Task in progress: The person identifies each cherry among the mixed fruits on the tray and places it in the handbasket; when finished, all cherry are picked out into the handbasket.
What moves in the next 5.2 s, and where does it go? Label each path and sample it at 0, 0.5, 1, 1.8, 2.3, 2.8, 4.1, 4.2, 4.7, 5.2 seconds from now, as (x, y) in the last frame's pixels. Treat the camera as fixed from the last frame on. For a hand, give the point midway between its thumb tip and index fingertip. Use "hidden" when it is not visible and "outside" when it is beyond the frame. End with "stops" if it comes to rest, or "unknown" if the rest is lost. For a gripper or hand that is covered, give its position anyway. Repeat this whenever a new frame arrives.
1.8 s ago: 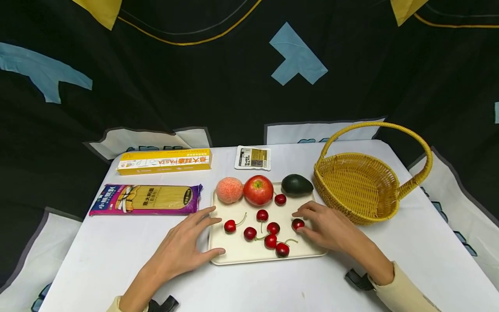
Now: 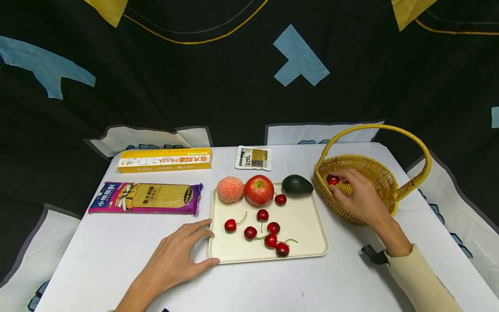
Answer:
red cherry: (280, 200) (280, 200) (280, 200) (280, 200) (280, 200) (280, 200) (284, 207) (286, 208) (290, 206) (307, 188)
right hand: (326, 181) (322, 176) (321, 180) (322, 172) (305, 180) (283, 196) (276, 210) (277, 211) (281, 208) (299, 190)

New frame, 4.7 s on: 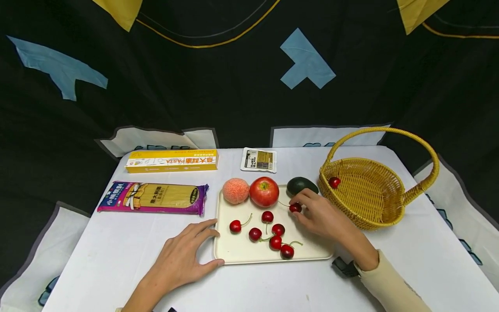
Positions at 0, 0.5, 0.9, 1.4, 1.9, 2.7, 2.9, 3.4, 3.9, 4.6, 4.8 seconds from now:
red cherry: (296, 208) (313, 191) (335, 181) (344, 179) (345, 181) stops
right hand: (286, 210) (305, 193) (324, 181) (335, 178) (336, 180) (335, 176) (328, 175) (302, 189) (284, 210) (270, 232) (270, 232)

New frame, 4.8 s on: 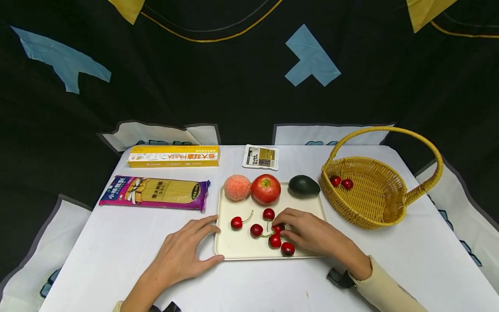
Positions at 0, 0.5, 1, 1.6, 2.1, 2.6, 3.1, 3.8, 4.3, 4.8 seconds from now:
red cherry: (278, 228) (286, 220) (310, 196) (342, 178) (346, 184) (345, 189) stops
right hand: (271, 229) (279, 223) (303, 198) (333, 180) (339, 184) (336, 191) (335, 186) (304, 197) (281, 221) (271, 237)

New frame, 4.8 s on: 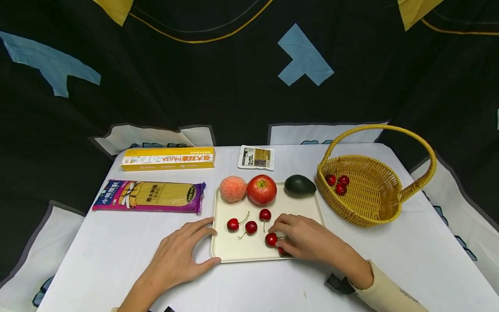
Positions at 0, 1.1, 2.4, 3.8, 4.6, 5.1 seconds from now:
red cherry: (271, 239) (279, 226) (342, 187) (351, 187) (351, 192) (351, 192)
right hand: (267, 238) (271, 229) (334, 188) (341, 187) (310, 208) (288, 236)

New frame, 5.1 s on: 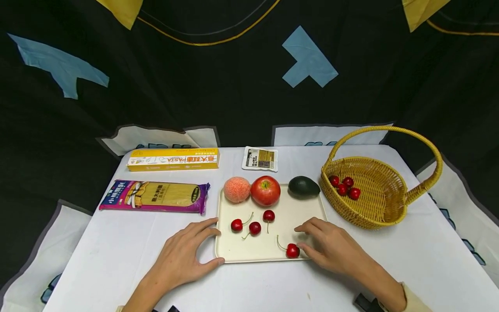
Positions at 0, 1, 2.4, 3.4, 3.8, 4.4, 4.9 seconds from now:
red cherry: (292, 251) (299, 243) (351, 187) (348, 191) stops
right hand: (291, 237) (291, 246) (344, 188) (340, 192) (338, 184) (312, 187) (281, 205)

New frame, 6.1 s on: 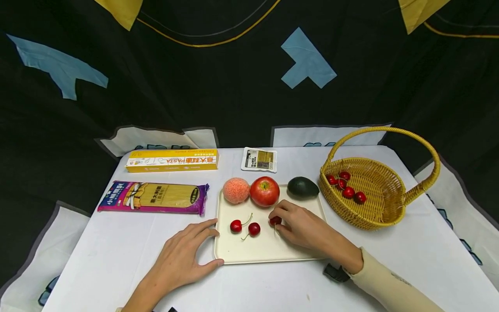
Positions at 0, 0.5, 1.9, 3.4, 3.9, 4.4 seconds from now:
red cherry: (275, 220) (290, 207) (343, 185) (343, 187) (344, 186) hidden
right hand: (267, 223) (281, 210) (333, 184) (334, 186) (325, 179) (304, 185)

